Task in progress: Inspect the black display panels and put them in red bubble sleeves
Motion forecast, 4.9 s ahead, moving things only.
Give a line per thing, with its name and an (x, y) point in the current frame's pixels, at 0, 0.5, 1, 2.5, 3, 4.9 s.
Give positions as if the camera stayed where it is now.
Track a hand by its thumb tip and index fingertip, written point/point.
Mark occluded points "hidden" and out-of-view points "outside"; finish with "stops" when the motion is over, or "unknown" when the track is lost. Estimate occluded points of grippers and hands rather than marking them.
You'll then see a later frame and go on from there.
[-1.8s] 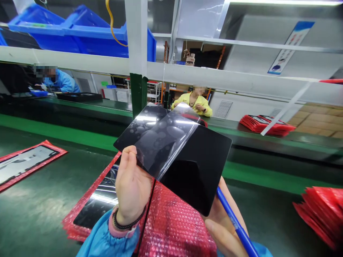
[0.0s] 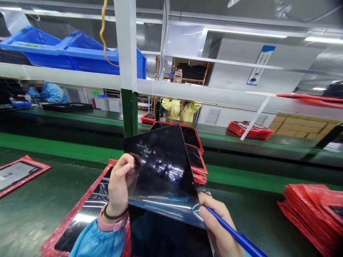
black display panel: (163, 196) (165, 200) (165, 201) (202, 219) (199, 208) (191, 214)
blue pen: (236, 234) (215, 228) (208, 225) hidden (249, 199) (235, 193)
left hand: (132, 163)/(133, 168) (134, 170)/(140, 172) (138, 174)/(142, 178) (164, 218)/(176, 210) (178, 218)/(159, 188) (176, 225)/(174, 177)
right hand: (201, 209)/(193, 202) (184, 222)/(183, 188) (177, 221)/(213, 197) (223, 212)/(234, 233) (222, 188)/(245, 192) (209, 177)/(216, 172)

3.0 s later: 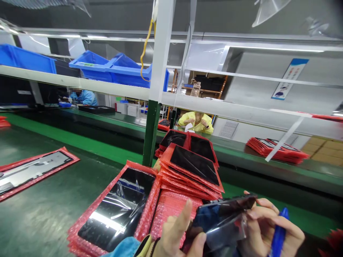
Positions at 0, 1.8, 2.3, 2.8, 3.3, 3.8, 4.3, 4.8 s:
black display panel: (220, 228) (207, 231) (204, 230) (216, 238) (220, 243) outside outside outside
blue pen: (280, 232) (260, 221) (263, 222) (266, 222) (263, 219) (271, 232) outside (214, 242)
red bubble sleeve: (171, 213) (171, 213) (171, 213) (171, 213) (171, 213) (171, 213) (171, 213) outside
left hand: (195, 233)/(182, 197) (199, 239)/(194, 189) (189, 194)/(187, 180) (200, 214)/(189, 177) (205, 235)/(188, 175) (199, 211)/(189, 174) (169, 208)/(169, 200) (169, 230)/(165, 218)
right hand: (245, 211)/(275, 222) (229, 196)/(237, 193) unknown

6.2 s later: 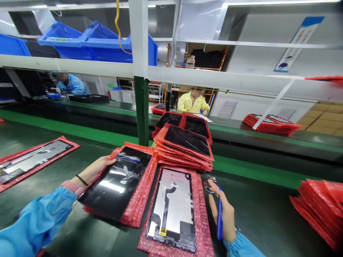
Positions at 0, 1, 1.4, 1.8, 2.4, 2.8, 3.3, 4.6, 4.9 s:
black display panel: (117, 182) (116, 173) stops
black display panel: (173, 207) (173, 207) (176, 204) (175, 202) (181, 165) (178, 161) (178, 163) (190, 163) (192, 160)
blue pen: (220, 214) (202, 219) (211, 211) (242, 215) (256, 202) (238, 183) (239, 178) (242, 177) (234, 187)
red bubble sleeve: (121, 182) (117, 171) stops
left hand: (123, 160)/(123, 160) (158, 203)/(159, 186) (168, 188)/(166, 178) (170, 192)/(172, 172) (166, 146)/(163, 135) (164, 146)/(162, 136) (164, 145)/(163, 135) (176, 170)/(190, 167) (184, 190)/(193, 190)
right hand: (209, 196)/(207, 189) (182, 215)/(191, 224) (190, 202)/(197, 215) (214, 191)/(214, 195) (218, 174)/(212, 164) (201, 160)/(200, 169) (207, 162)/(206, 160) (226, 162)/(213, 161) (212, 172)/(215, 155)

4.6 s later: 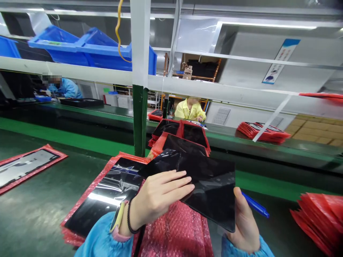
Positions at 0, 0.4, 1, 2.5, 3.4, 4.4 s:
black display panel: (193, 182) (195, 179) (198, 186) (172, 159) (169, 173) (175, 199)
blue pen: (255, 204) (245, 214) hidden (227, 211) (235, 228) (238, 227)
left hand: (179, 192)/(194, 189) (190, 222)/(201, 223) (149, 158)/(151, 155) (130, 162)/(133, 160) (123, 153)/(127, 154) (140, 157)/(146, 163)
right hand: (234, 184)/(219, 182) (220, 195)/(219, 172) unknown

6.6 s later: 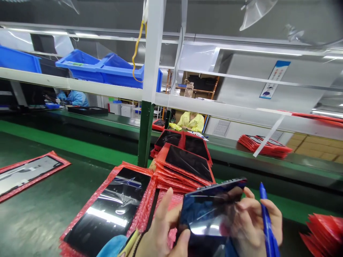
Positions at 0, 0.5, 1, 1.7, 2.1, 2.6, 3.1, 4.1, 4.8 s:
black display panel: (210, 218) (207, 221) (198, 219) (188, 214) (196, 223) (198, 233) outside outside (141, 238)
blue pen: (268, 221) (251, 209) (240, 200) (238, 199) (237, 198) (229, 199) (220, 233) (225, 232) (239, 238)
red bubble sleeve: (169, 211) (169, 211) (169, 211) (169, 211) (169, 211) (169, 211) (169, 211) outside (149, 234)
left hand: (183, 230)/(169, 191) (190, 245)/(177, 192) (189, 230)/(186, 180) (178, 194)/(179, 170) (179, 187)/(178, 166) (179, 187)/(179, 169) (163, 234)/(155, 215) (170, 228)/(164, 222) (142, 194)/(139, 182)
right hand: (237, 203)/(262, 200) (229, 192)/(241, 185) (221, 189)/(228, 180) unknown

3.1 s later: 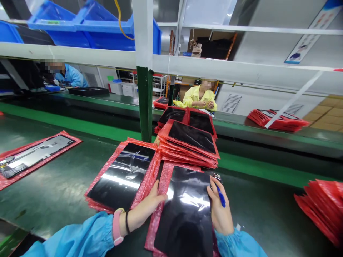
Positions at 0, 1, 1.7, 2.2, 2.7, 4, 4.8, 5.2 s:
black display panel: (186, 213) (182, 214) (146, 197) (120, 176) (122, 172) stops
black display panel: hidden hidden (187, 206) (187, 206) (187, 206) (187, 195) (205, 179) (201, 174)
blue pen: (220, 194) (224, 194) (237, 198) (225, 220) (215, 222) (251, 227) (290, 217) (281, 207)
red bubble sleeve: (163, 207) (187, 213) (152, 194) (124, 177) (122, 172) stops
left hand: (168, 194)/(161, 181) (174, 190)/(169, 185) (146, 164)/(144, 154) (122, 155)/(120, 154) (154, 182)/(153, 170) (181, 175)/(181, 168) (186, 158)/(181, 139) (187, 154)/(185, 138)
right hand: (210, 187)/(213, 179) (222, 194)/(216, 179) (229, 193)/(228, 182) (212, 202)/(204, 205) (191, 210)/(200, 222) (228, 197)/(214, 196) (232, 176)/(229, 168) (234, 173)/(227, 164)

